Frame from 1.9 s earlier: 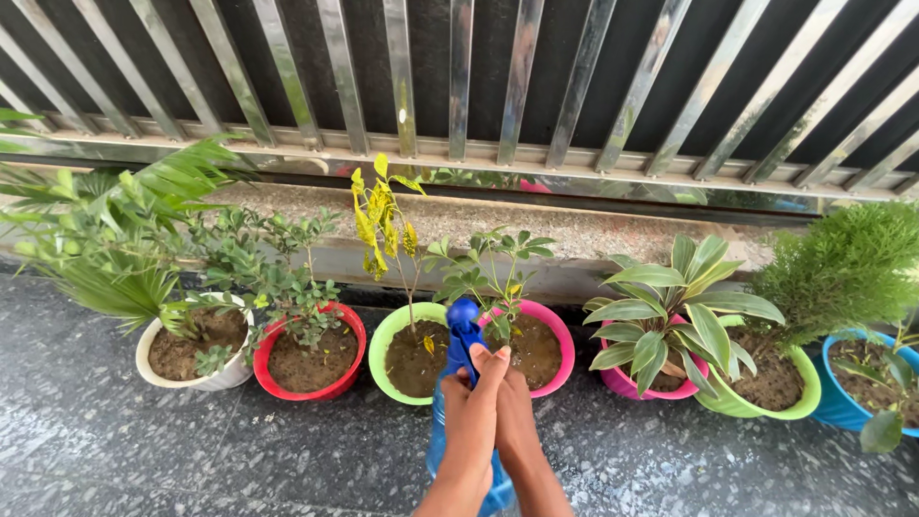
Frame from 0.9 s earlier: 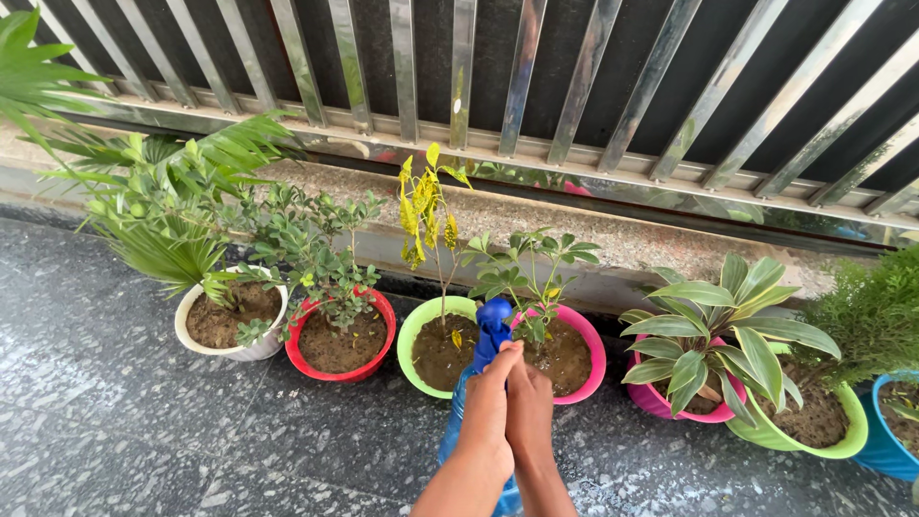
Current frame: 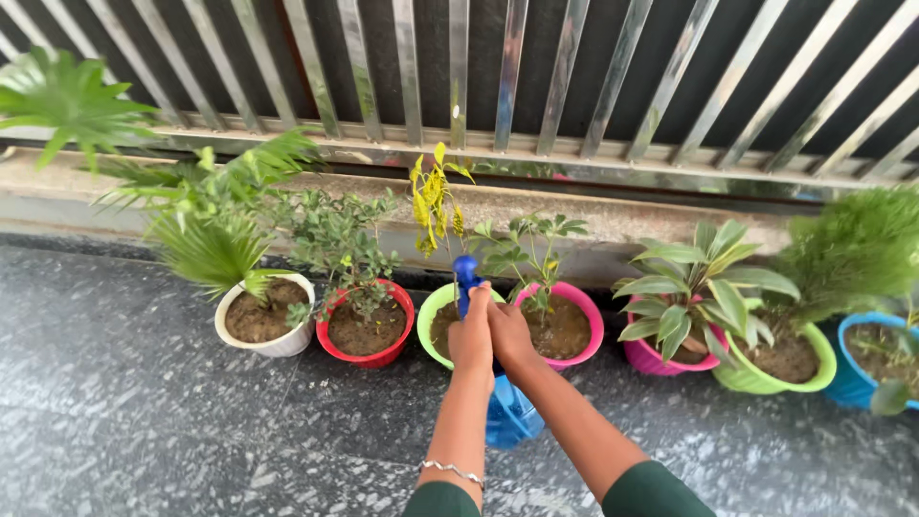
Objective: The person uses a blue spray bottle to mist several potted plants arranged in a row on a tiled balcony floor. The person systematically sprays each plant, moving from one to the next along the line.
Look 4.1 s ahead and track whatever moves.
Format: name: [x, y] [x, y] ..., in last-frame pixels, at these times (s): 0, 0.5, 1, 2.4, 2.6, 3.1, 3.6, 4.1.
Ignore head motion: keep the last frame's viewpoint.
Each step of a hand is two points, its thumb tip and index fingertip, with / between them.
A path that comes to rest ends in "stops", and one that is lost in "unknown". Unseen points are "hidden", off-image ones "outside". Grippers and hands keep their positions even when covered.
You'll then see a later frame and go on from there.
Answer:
blue spray bottle: [501, 393] [510, 413] [540, 413] [524, 405] [523, 406] [517, 408] [517, 408] [534, 370]
left hand: [487, 289]/[495, 311] [497, 310]/[498, 330] [507, 311]/[509, 337] [497, 313]/[488, 339] [496, 313]/[489, 344] [491, 316]/[486, 347] [488, 317]/[482, 344] [426, 348]/[471, 360]
right hand: [483, 297]/[476, 321] [496, 317]/[488, 335] [507, 315]/[494, 333] [495, 323]/[487, 342] [494, 320]/[484, 343] [491, 321]/[478, 344] [486, 321]/[476, 345] [453, 351]/[456, 366]

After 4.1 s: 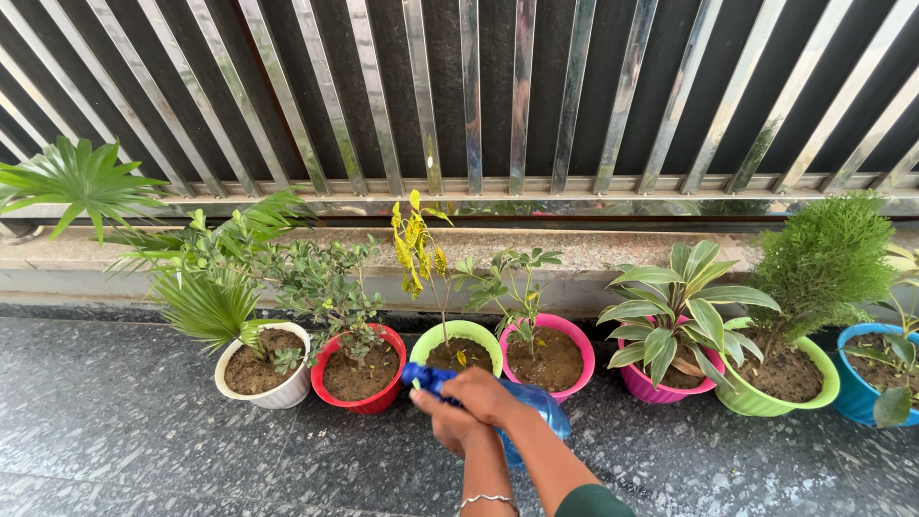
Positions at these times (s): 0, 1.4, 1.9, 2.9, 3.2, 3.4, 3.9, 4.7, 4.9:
blue spray bottle: [526, 402] [486, 418] [539, 428] [501, 441] [506, 427] [499, 406] [497, 410] [493, 455] [499, 449]
left hand: [417, 387]/[464, 397] [496, 351]/[477, 368] [450, 376]/[471, 375] [498, 356]/[483, 370] [483, 344]/[483, 358] [479, 317]/[476, 333] [479, 314]/[468, 337] [472, 363]/[461, 392] [463, 362]/[453, 396]
right hand: [445, 388]/[450, 404] [486, 352]/[476, 365] [456, 393]/[471, 407] [484, 354]/[478, 372] [475, 342]/[479, 358] [469, 310]/[473, 334] [464, 315]/[463, 342] [460, 375]/[460, 394] [452, 371]/[451, 388]

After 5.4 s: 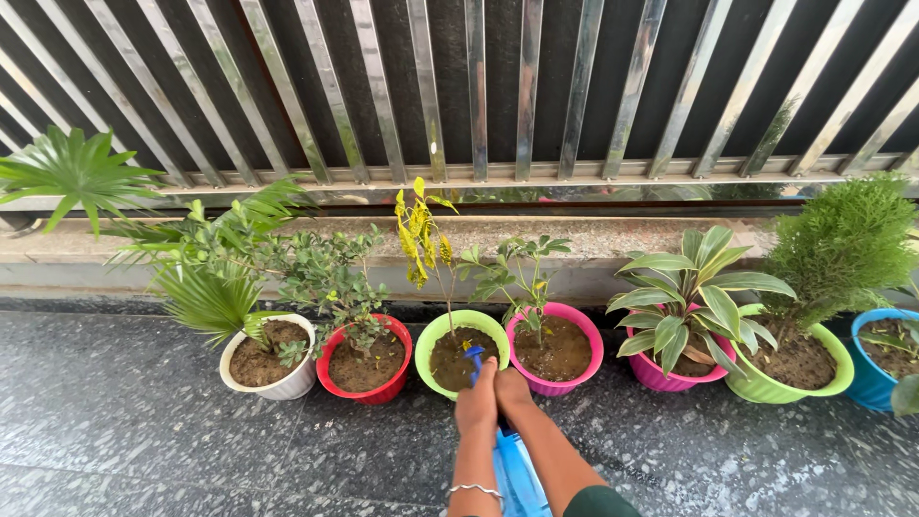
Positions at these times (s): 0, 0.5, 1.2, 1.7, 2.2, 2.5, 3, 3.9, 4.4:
blue spray bottle: [508, 448] [512, 448] [555, 418] [557, 440] [570, 437] [573, 435] [577, 430] [584, 432] [590, 439]
left hand: [492, 354]/[480, 386] [505, 351]/[508, 367] [555, 358]/[543, 356] [547, 351]/[543, 388] [573, 345]/[570, 374] [581, 342]/[579, 367] [589, 348]/[579, 364] [598, 352]/[580, 376] [594, 354]/[585, 385]
right hand: [483, 362]/[490, 376] [499, 347]/[505, 370] [540, 335]/[541, 362] [531, 355]/[534, 379] [557, 337]/[556, 371] [567, 335]/[564, 372] [577, 333]/[567, 361] [573, 340]/[568, 371] [574, 348]/[574, 381]

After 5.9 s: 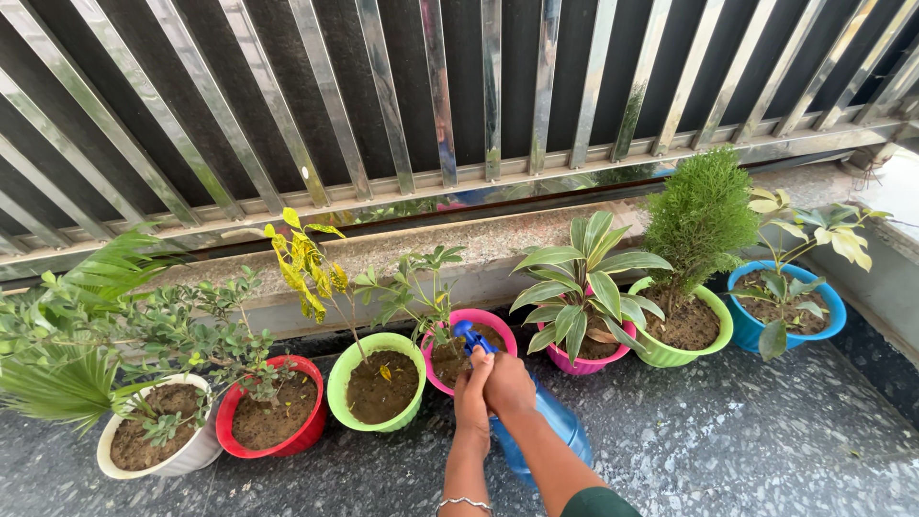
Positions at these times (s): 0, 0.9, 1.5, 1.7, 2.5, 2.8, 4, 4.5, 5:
blue spray bottle: [524, 414] [496, 450] [510, 444] [513, 436] [504, 430] [495, 431] [520, 432] [524, 401] [515, 430]
left hand: [483, 359]/[485, 361] [461, 362]/[468, 385] [486, 359]/[478, 372] [483, 352]/[497, 374] [464, 351]/[482, 376] [452, 354]/[469, 377] [479, 351]/[506, 372] [484, 350]/[489, 367] [452, 363]/[467, 392]
right hand: [476, 350]/[487, 370] [462, 376]/[468, 382] [480, 367]/[496, 384] [487, 353]/[499, 374] [480, 345]/[485, 376] [470, 347]/[473, 377] [499, 350]/[502, 376] [481, 343]/[484, 363] [461, 365]/[469, 394]

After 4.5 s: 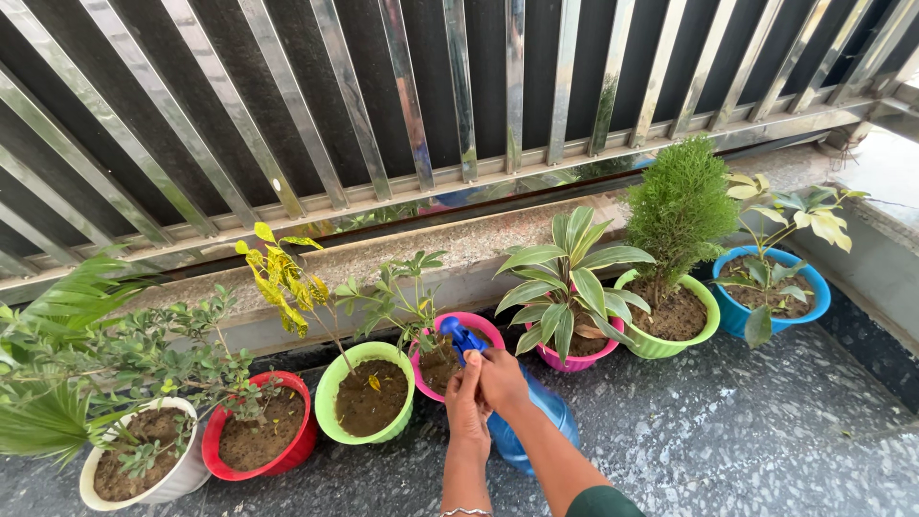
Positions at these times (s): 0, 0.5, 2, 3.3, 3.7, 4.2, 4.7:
blue spray bottle: [514, 405] [506, 435] [481, 442] [501, 445] [523, 451] [537, 438] [555, 415]
left hand: [471, 356]/[477, 372] [439, 371]/[456, 399] [441, 377]/[451, 378] [472, 370]/[478, 379] [496, 366]/[497, 381] [530, 350]/[525, 368] [557, 361]/[554, 365]
right hand: [468, 348]/[473, 368] [449, 371]/[459, 400] [449, 357]/[438, 391] [481, 357]/[480, 383] [506, 358]/[499, 387] [543, 347]/[532, 363] [574, 348]/[552, 372]

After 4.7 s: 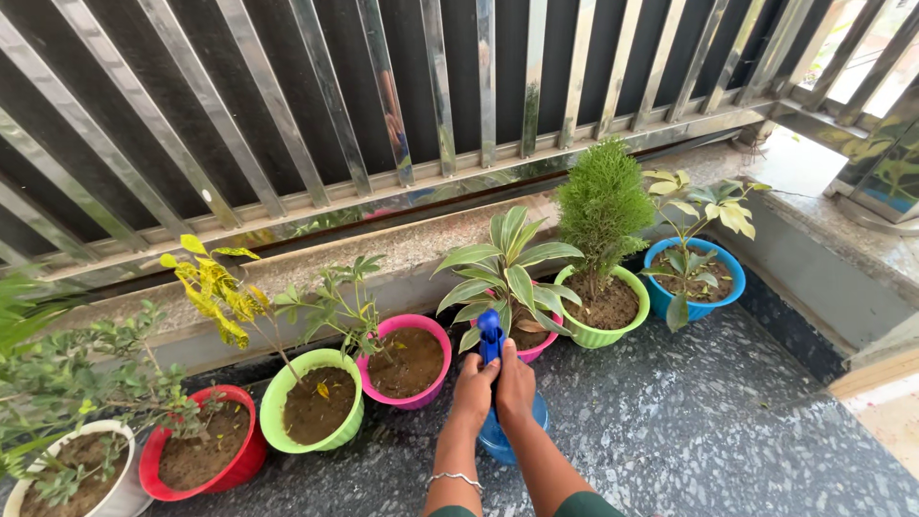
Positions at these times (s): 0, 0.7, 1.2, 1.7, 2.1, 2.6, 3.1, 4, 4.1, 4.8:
blue spray bottle: [495, 409] [520, 419] [521, 410] [516, 440] [516, 439] [517, 438] [520, 436] [490, 425] [490, 418] [507, 385]
left hand: [496, 357]/[495, 361] [526, 359]/[529, 369] [520, 358]/[522, 366] [509, 361]/[510, 379] [496, 358]/[499, 380] [498, 357]/[503, 380] [504, 355]/[511, 377] [546, 373]/[532, 389] [557, 373]/[537, 386] [577, 353]/[547, 366]
right hand: [511, 342]/[492, 368] [538, 352]/[521, 374] [532, 350]/[516, 376] [522, 353]/[511, 381] [509, 354]/[503, 382] [510, 354]/[505, 384] [516, 354]/[510, 385] [545, 370]/[541, 376] [553, 370]/[544, 373] [577, 353]/[559, 356]

